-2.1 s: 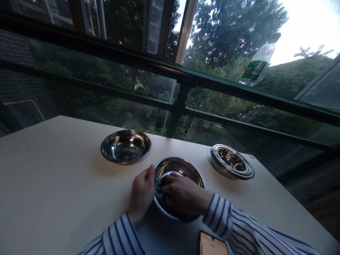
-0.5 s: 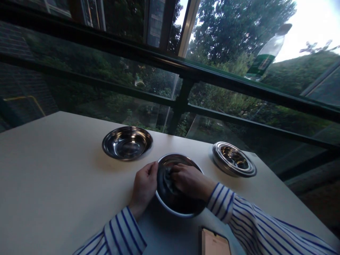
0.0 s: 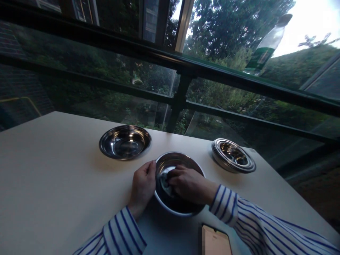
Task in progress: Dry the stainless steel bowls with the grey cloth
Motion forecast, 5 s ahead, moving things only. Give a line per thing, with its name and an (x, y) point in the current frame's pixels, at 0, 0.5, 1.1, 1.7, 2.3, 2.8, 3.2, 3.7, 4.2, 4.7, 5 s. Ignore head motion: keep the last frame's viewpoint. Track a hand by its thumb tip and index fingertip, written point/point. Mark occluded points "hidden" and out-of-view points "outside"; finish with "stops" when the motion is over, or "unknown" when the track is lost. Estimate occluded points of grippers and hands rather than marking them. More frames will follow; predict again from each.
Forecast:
stainless steel bowl: (180, 184) (180, 182) (181, 182) (181, 182) (182, 180) (181, 179) (181, 179) (180, 178) (180, 177) (180, 177) (178, 175)
grey cloth: (167, 183) (164, 186) (183, 192) (164, 186) (164, 172) (164, 171) (163, 172) (172, 167) (176, 165) stops
right hand: (173, 184)/(172, 187) (175, 193)/(172, 196) (191, 190)/(183, 199) (174, 186)/(166, 188) (164, 185)/(164, 180) (168, 180)/(165, 180) (169, 181)/(165, 177) (171, 173)/(170, 172) (175, 168)/(176, 170) stops

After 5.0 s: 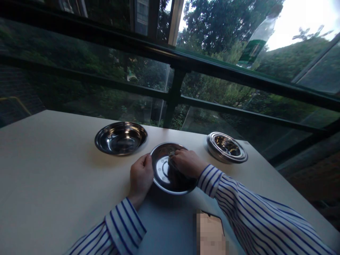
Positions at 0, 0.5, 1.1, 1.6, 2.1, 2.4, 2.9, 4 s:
grey cloth: (173, 158) (173, 157) (166, 169) (171, 161) (169, 184) (161, 162) (161, 160) (179, 178)
right hand: (171, 163)/(173, 163) (175, 164)/(175, 162) (172, 172)/(167, 172) (173, 165)/(170, 166) (178, 188)/(175, 192) (165, 167)/(160, 166) (166, 166)/(161, 163) (186, 176)/(182, 177)

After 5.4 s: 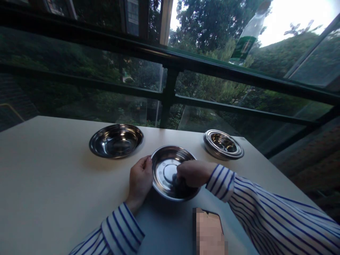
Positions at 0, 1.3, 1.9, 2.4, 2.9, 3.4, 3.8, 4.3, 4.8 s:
stainless steel bowl: (175, 174) (174, 177) (172, 165) (170, 167) (174, 172) (172, 173) (174, 174) (173, 173) (171, 169)
grey cloth: (180, 181) (149, 166) (154, 155) (172, 183) (189, 172) (163, 149) (183, 178) (156, 163) (152, 171)
left hand: (152, 158)/(155, 157) (141, 155)/(152, 160) (147, 156)/(151, 160) (146, 157)/(150, 162) (152, 158)/(154, 156) (151, 157)/(154, 154) (153, 158)/(155, 156) (152, 158)/(155, 155) (148, 158)/(151, 155)
right hand: (183, 184)/(182, 183) (151, 179)/(142, 172) (156, 156)/(154, 148) (179, 187)/(167, 189) (184, 182)/(184, 179) (155, 169)/(155, 170) (187, 181)/(186, 180) (160, 165)/(157, 159) (153, 174)/(150, 169)

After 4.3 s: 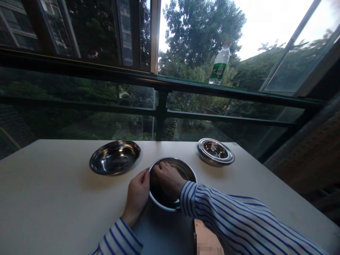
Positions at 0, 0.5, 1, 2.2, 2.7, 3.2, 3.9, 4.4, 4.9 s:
grey cloth: (155, 176) (151, 184) (158, 164) (155, 188) (165, 169) (182, 177) (174, 175) (154, 180) (153, 187)
right hand: (159, 177)/(155, 171) (152, 187)/(150, 183) (159, 169)/(156, 168) (156, 192)/(152, 186) (160, 170)/(161, 164) (175, 180)/(174, 176) (170, 175)/(168, 171) (157, 183)/(152, 177) (150, 188)/(150, 182)

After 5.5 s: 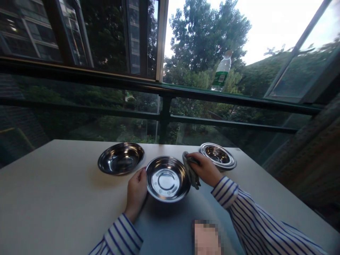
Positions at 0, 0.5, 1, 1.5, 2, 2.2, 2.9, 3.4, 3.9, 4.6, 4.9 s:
stainless steel bowl: (168, 179) (185, 170) stops
grey cloth: (191, 170) (199, 172) (191, 161) (192, 162) (197, 174) (195, 175) (194, 162) (193, 152) (194, 152) (179, 182) (198, 178)
left hand: (147, 169)/(150, 169) (148, 170)/(146, 166) (192, 156)/(189, 152) (176, 147)/(172, 144) (194, 157)/(194, 155) (193, 157)/(191, 156) (177, 147)/(177, 148) (159, 142)/(155, 134) (162, 140)/(160, 142) (179, 145)/(178, 143) (166, 138)/(163, 143)
right hand: (190, 162)/(185, 158) (201, 163)/(197, 158) (199, 154)/(192, 148) (204, 147)/(198, 146) (202, 158)/(193, 155) (201, 157)/(197, 150) (220, 148)/(217, 147) (230, 141)/(229, 143) (229, 142)/(229, 143) (189, 176)/(182, 175) (201, 157)/(193, 156)

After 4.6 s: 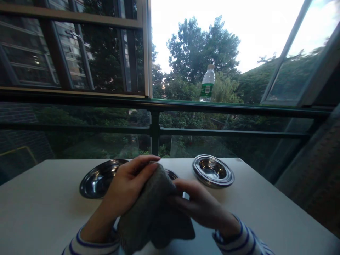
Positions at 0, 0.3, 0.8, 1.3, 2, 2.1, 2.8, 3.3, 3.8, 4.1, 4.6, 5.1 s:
stainless steel bowl: (166, 186) (166, 186) (166, 186) (166, 186) (166, 186) (166, 186) (166, 186) (166, 186) (166, 186) (166, 186) (166, 186) (160, 192)
grey cloth: (156, 209) (179, 203) (186, 186) (175, 186) (178, 178) (174, 180) (175, 180) (178, 174) (176, 190) (175, 193) (194, 196) (203, 201)
left hand: (157, 164)/(159, 160) (149, 155)/(149, 160) (168, 172)/(161, 157) (164, 171)/(164, 170) (168, 178)/(169, 168) (163, 173)/(165, 166) (169, 180)/(167, 164) (173, 174)/(171, 171) (176, 176)/(178, 175) (172, 169)/(172, 173) (171, 183)/(173, 183) (168, 217)/(173, 214)
right hand: (168, 200)/(162, 199) (183, 176)/(176, 174) (195, 161)/(189, 157) (186, 181)/(182, 162) (188, 177)/(185, 162) (189, 182)/(180, 176) (183, 183)/(177, 166) (195, 160)/(185, 156) (181, 174)/(175, 169) (182, 170)/(175, 167) (201, 177)/(195, 177) (206, 183)/(204, 180)

